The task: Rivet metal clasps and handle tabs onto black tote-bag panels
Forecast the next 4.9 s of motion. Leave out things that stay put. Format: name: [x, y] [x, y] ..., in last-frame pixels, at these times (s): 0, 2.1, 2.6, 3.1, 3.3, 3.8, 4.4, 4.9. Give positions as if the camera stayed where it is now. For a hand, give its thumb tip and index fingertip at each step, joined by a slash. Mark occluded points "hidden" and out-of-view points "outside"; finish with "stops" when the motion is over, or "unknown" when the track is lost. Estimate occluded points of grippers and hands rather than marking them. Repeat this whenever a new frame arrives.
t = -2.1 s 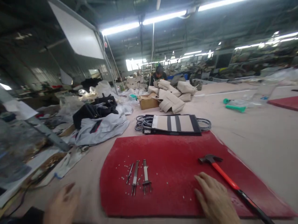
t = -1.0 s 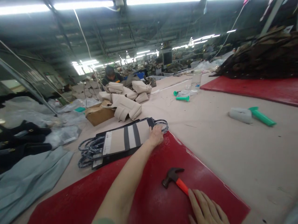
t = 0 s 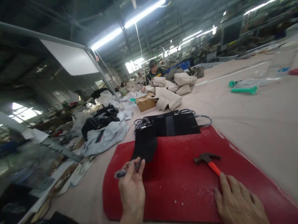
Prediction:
black tote-bag panel with handles and striped reverse: [145, 143] [134, 144] [169, 160] [166, 160] [168, 160] stops
right hand: [219, 192]/[221, 174] [183, 169]/[183, 172] [190, 210]/[194, 223] [190, 212]/outside [192, 215]/outside [178, 199]/[178, 181] [178, 201]/[178, 182] [179, 201]/[178, 182]

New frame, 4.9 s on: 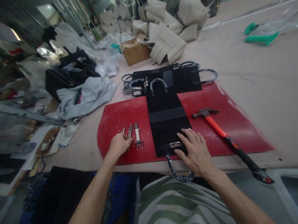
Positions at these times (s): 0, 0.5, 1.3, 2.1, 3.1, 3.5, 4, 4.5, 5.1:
claw hammer with orange and black handle: [223, 134] [223, 134] [223, 134] [223, 134] [223, 134] [223, 136] [223, 133] [242, 164] [225, 137]
wide two-prong metal punch: [138, 135] [138, 131] [146, 134] [148, 139] [151, 143] [154, 143] [159, 140] [160, 140] [158, 143]
left hand: [131, 138]/[128, 141] [141, 136]/[137, 139] [153, 140]/[154, 136] [155, 143]/[156, 141] [157, 147]/[158, 145] [158, 147]/[160, 144] [160, 148]/[164, 143] stops
right hand: [178, 148]/[178, 134] [177, 147]/[178, 134] [176, 146]/[178, 134] [177, 147]/[178, 134] [213, 141]/[213, 134] [225, 139]/[228, 141] [217, 133]/[222, 147] [226, 174]/[224, 174] [227, 139]/[227, 141]

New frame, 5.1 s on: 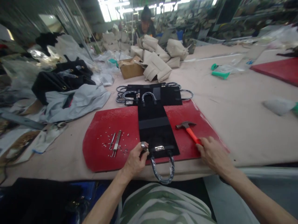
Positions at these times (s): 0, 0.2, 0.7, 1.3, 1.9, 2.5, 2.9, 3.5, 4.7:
claw hammer with orange and black handle: [197, 141] [200, 141] [200, 141] [200, 141] [200, 141] [201, 145] [196, 144] [218, 152] hidden
wide two-prong metal punch: [144, 147] [143, 150] [135, 147] [159, 144] [161, 144] [165, 144] [169, 143] [174, 142] [176, 139]
left hand: [146, 151]/[149, 147] [146, 151]/[148, 149] [147, 146]/[146, 143] [167, 145]/[168, 142] [170, 145]/[172, 143] [172, 146]/[174, 143] [173, 147]/[176, 143] stops
right hand: [198, 143]/[199, 145] [183, 148]/[181, 142] [176, 153]/[175, 145] [177, 152]/[176, 145] [179, 152]/[178, 146] [206, 156]/[204, 150] [195, 145]/[193, 145] [223, 150]/[230, 161] unknown

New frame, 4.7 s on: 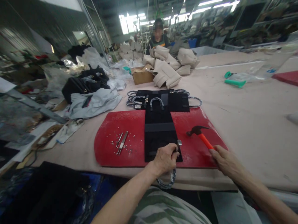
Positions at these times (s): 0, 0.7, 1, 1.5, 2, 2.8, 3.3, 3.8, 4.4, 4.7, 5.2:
wide two-prong metal punch: [179, 145] [137, 129] [136, 134] [134, 137] stops
narrow two-prong metal punch: [123, 142] [123, 142] [123, 142] [123, 142] [123, 142] [123, 142] [123, 142] [125, 141] [149, 142] [151, 144] [155, 148]
left hand: [176, 153]/[178, 151] [141, 135]/[140, 139] [140, 142]/[138, 142] [150, 156]/[153, 157] [146, 158]/[153, 158] [117, 139]/[118, 139] [120, 136]/[118, 137] [126, 143]/[123, 146] [155, 147]/[152, 143] [156, 148]/[155, 145] [159, 152]/[161, 150]

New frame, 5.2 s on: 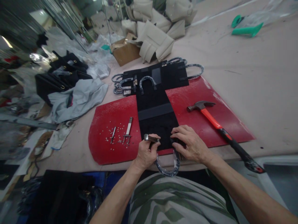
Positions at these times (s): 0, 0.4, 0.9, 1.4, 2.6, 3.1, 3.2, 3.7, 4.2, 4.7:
claw hammer with orange and black handle: [217, 127] [217, 125] [220, 130] [222, 156] [213, 131] stops
narrow two-prong metal punch: [151, 138] [154, 139] [157, 137] [159, 135] [151, 151] [148, 138] [148, 138] [148, 137] [149, 138] [154, 136]
right hand: [174, 143]/[171, 140] [208, 130]/[209, 126] [214, 125]/[215, 140] [213, 171]/[221, 177] [173, 140]/[170, 130] [173, 141]/[169, 130] [172, 141]/[169, 131] [172, 141]/[169, 131] [173, 141]/[170, 131] [175, 140]/[172, 132]

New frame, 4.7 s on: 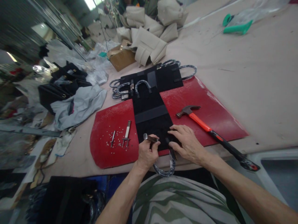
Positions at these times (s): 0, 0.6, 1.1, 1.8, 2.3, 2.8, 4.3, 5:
claw hammer with orange and black handle: [208, 129] [206, 135] [190, 150] [198, 124] [201, 127] stops
narrow two-prong metal punch: [150, 138] [152, 138] [154, 140] [153, 140] [121, 128] [120, 124] [115, 127] [115, 127]
thin single metal punch: [113, 138] [113, 138] [113, 138] [113, 138] [113, 138] hidden [124, 134] [148, 137]
left hand: [156, 141]/[158, 139] [157, 142]/[159, 140] [158, 143]/[159, 141] [158, 143]/[159, 142] [133, 128]/[133, 130] [118, 128]/[116, 132] [126, 134]/[125, 132] [151, 136]/[152, 138]
right hand: [171, 141]/[168, 133] [198, 138]/[203, 141] [186, 157]/[197, 163] [196, 126]/[198, 130] [167, 139]/[163, 130] stops

